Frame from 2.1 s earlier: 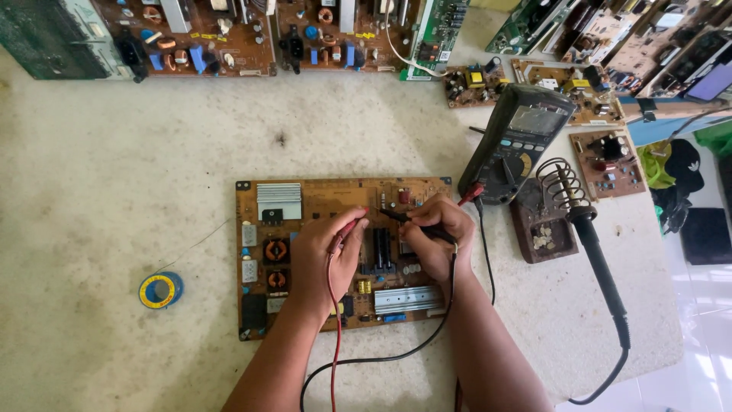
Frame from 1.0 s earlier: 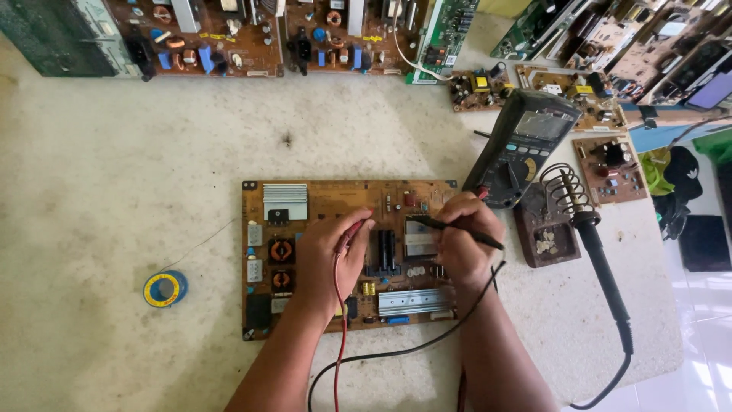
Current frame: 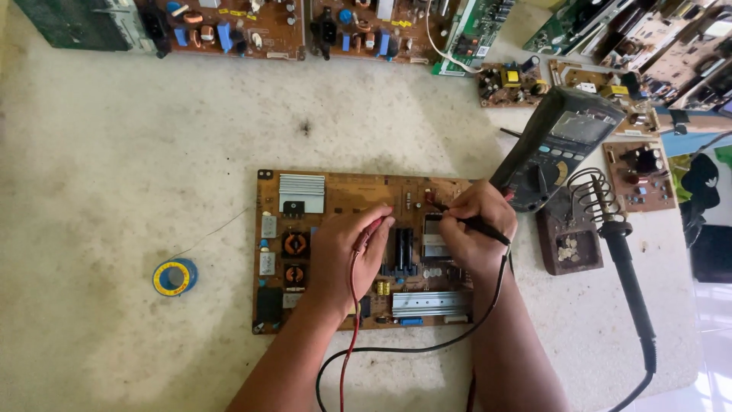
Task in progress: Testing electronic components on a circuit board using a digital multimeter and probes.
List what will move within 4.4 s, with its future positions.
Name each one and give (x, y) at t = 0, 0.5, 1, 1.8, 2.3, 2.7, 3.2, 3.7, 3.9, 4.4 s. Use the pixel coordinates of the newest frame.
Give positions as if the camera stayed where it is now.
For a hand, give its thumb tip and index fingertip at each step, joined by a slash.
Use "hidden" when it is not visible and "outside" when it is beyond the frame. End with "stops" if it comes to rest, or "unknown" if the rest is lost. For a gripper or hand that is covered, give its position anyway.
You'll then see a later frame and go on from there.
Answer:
black multimeter probe: (474, 223) (460, 229) (455, 230) (456, 231) (455, 230) (455, 230) (457, 231) (463, 230) (457, 231) (454, 232)
right hand: (449, 213)/(457, 219) (438, 214)/(442, 221) (436, 211)/(440, 222) (437, 213)/(441, 223) (438, 212)/(443, 223) (439, 213)/(442, 224) (438, 213)/(442, 223) (437, 221)/(444, 228) (434, 222)/(441, 228) (432, 225)/(438, 230)

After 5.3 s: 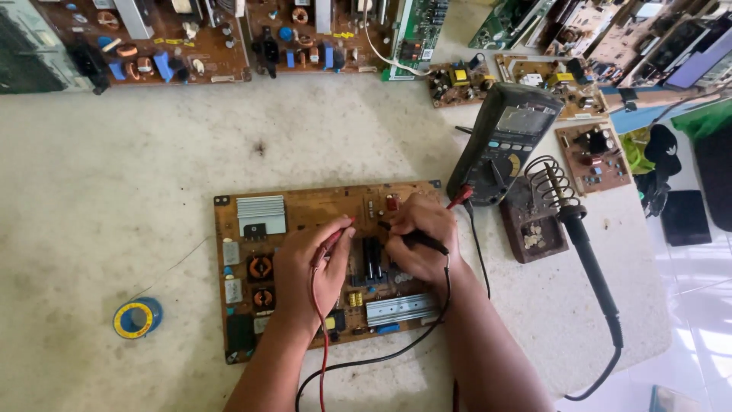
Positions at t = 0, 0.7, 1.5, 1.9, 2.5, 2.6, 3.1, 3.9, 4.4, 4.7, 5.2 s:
black multimeter probe: (414, 236) (414, 236) (414, 235) (414, 235) (414, 235) (415, 235) (422, 219) (417, 220) stops
right hand: (392, 232)/(398, 237) (394, 232)/(398, 236) (394, 231)/(398, 236) (393, 231)/(398, 236) (392, 232)/(397, 237) (392, 231)/(398, 235) (401, 216)/(411, 220) (395, 215)/(406, 221) stops

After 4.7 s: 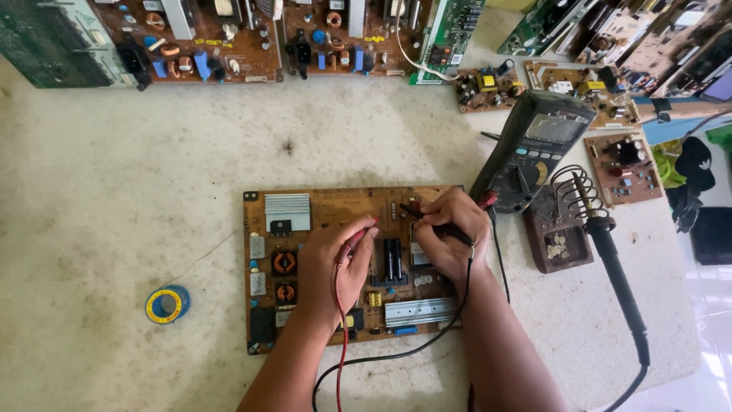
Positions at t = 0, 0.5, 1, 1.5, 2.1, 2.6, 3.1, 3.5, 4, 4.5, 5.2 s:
red multimeter probe: (353, 240) (353, 241) (354, 239) (366, 231) (367, 231) (369, 231) (369, 232) (378, 232) (380, 234) (379, 235) (341, 266)
black multimeter probe: (440, 224) (440, 225) (441, 225) (440, 225) (451, 236) (444, 235) (443, 235) (443, 235) (441, 236) (441, 236) (493, 267)
left hand: (377, 231)/(377, 223) (377, 232)/(375, 223) (376, 232)/(375, 222) (389, 221)/(390, 207) (392, 221)/(392, 209) (391, 220)/(391, 208) (392, 219)/(391, 211) (394, 223)/(394, 216) (396, 222)/(397, 215) (394, 224)/(395, 217) (363, 260)/(362, 244)
right hand: (420, 219)/(429, 227) (421, 219)/(430, 227) (422, 220)/(431, 227) (422, 219)/(428, 226) (432, 232)/(440, 240) (430, 233)/(433, 240) (428, 233)/(433, 240) (427, 233)/(431, 241) (426, 233)/(431, 240) (427, 234)/(432, 241) (480, 271)/(492, 270)

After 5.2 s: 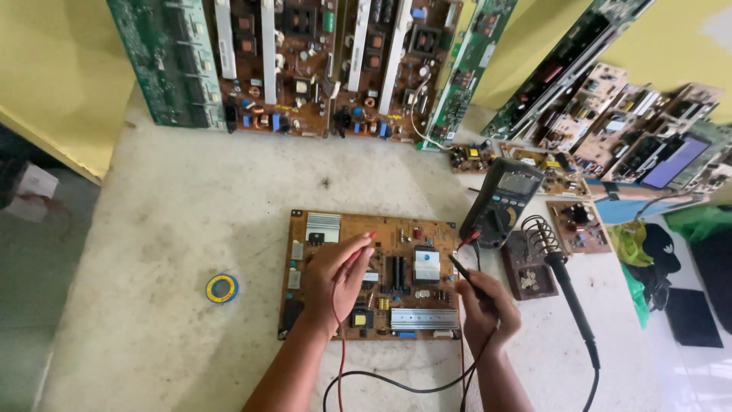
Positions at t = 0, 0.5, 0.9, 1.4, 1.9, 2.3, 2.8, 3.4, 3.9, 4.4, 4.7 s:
red multimeter probe: (353, 257) (285, 342) (278, 352) (280, 354) (310, 384) (385, 411) outside (457, 366) (497, 319) (485, 260) (465, 256)
black multimeter probe: (469, 278) (491, 325) (491, 326) (487, 327) (415, 379) outside outside outside (351, 348) (388, 260) (387, 257)
left hand: (369, 254)/(369, 242) (292, 353)/(281, 348) (287, 352)/(279, 346) (291, 351)/(281, 347) (330, 370)/(328, 360) outside/(402, 401) outside outside/(311, 411) (378, 345)/(380, 334) (406, 257)/(407, 247) (404, 253)/(406, 245)
right hand: (460, 282)/(468, 280) (483, 315)/(483, 312) (481, 317)/(483, 310) (475, 318)/(478, 312) (411, 378)/(408, 367) outside outside outside (489, 323)/(493, 320) (460, 255)/(469, 257) (455, 256)/(465, 257)

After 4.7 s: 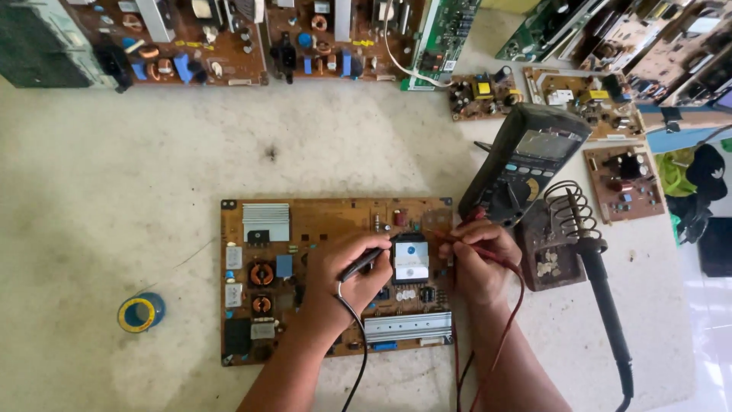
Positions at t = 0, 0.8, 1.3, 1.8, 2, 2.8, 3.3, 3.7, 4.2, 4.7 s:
red multimeter probe: (469, 245) (475, 267) (470, 265) (468, 264) (469, 265) (472, 265) (470, 264) (470, 265) (472, 267) (462, 265)
right hand: (457, 245)/(469, 246) (448, 256)/(462, 264) (450, 254)/(462, 267) (449, 254)/(458, 264) (449, 254)/(460, 263) (449, 254)/(458, 264) (446, 256)/(457, 264) (447, 255)/(456, 264) (446, 257)/(459, 264) (442, 256)/(453, 266)

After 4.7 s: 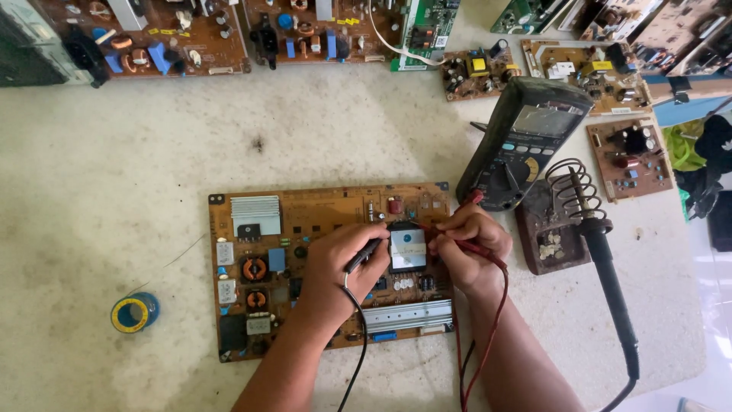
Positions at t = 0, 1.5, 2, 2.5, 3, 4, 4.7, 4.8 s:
black multimeter probe: (364, 254) (373, 255) (373, 256) (372, 256) (372, 255) (366, 247) (376, 234) (377, 231)
left hand: (386, 240)/(390, 233) (396, 240)/(401, 231) (395, 240)/(400, 230) (395, 241)/(401, 231) (396, 241)/(401, 230) (393, 237)/(395, 228) (395, 227)/(387, 217) (395, 228)/(385, 220)
right hand: (439, 234)/(450, 243) (439, 232)/(452, 241) (437, 231)/(449, 240) (440, 232)/(450, 240) (439, 233)/(449, 241) (425, 238)/(433, 240) stops

